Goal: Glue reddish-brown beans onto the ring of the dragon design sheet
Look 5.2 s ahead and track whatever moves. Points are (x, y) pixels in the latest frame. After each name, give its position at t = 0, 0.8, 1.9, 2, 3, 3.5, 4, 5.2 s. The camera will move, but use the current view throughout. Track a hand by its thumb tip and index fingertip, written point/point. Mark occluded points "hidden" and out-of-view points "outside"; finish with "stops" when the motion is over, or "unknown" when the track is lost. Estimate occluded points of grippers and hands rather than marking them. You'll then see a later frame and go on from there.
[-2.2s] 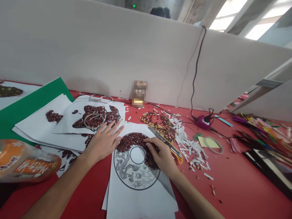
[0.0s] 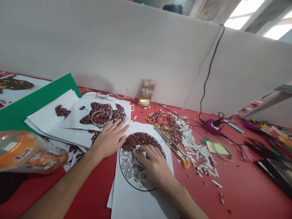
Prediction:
right hand: (147, 157)/(133, 152) (135, 148)/(134, 150) (135, 144)/(132, 131) (136, 145)/(133, 131) (144, 148)/(139, 133) (142, 148)/(140, 132) (173, 122)/(169, 119) (146, 144)/(143, 144)

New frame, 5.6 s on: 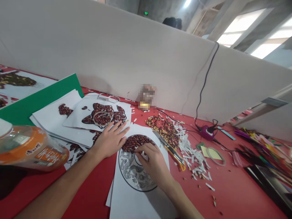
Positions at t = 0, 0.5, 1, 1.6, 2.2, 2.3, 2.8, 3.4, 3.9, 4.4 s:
right hand: (138, 151)/(136, 153) (134, 153)/(132, 154) (132, 151)/(132, 152) (135, 156)/(131, 154) (134, 157)/(130, 152) (135, 158)/(129, 152) (133, 159)/(128, 152) (158, 130)/(154, 129) (157, 122)/(153, 122) (146, 134)/(142, 133)

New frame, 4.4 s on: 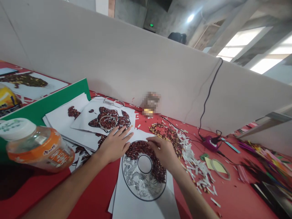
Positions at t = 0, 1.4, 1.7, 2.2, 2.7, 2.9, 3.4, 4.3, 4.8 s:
right hand: (150, 141)/(146, 140) (129, 160)/(125, 154) (128, 163)/(123, 155) (160, 130)/(156, 129) (162, 130)/(158, 131) (162, 131)/(159, 132) (159, 134)/(153, 133) (128, 160)/(124, 157) (130, 159)/(126, 158)

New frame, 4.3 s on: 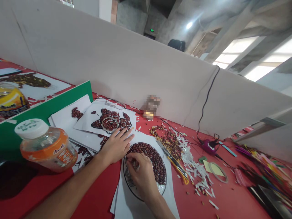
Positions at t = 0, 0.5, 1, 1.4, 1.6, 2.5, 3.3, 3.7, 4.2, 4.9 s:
right hand: (130, 161)/(126, 159) (132, 160)/(127, 160) (131, 161)/(129, 164) (130, 158)/(129, 161) (131, 158)/(129, 160) (152, 145)/(143, 141) (155, 131)/(152, 130) (160, 127)/(157, 126) (140, 154)/(137, 155) (134, 160)/(132, 160)

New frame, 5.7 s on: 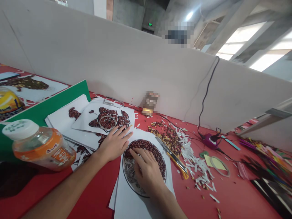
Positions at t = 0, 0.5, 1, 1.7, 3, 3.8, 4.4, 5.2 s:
right hand: (139, 161)/(129, 151) (137, 162)/(128, 158) (127, 169)/(125, 150) (130, 167)/(127, 151) (145, 168)/(148, 148) (154, 198)/(158, 170) (156, 197)/(160, 172) (141, 156)/(141, 140)

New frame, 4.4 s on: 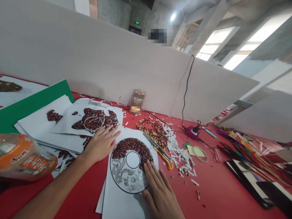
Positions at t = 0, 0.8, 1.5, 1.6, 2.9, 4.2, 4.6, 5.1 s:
yellow utility knife: (160, 151) (160, 151) (156, 145) (159, 149) (183, 148) (183, 153) stops
right hand: (144, 189)/(146, 166) (129, 153)/(128, 137) (159, 136)/(156, 132) (162, 137)/(159, 134) (178, 144)/(178, 143) (160, 140)/(158, 141) (156, 148)/(151, 146) (144, 155)/(139, 153)

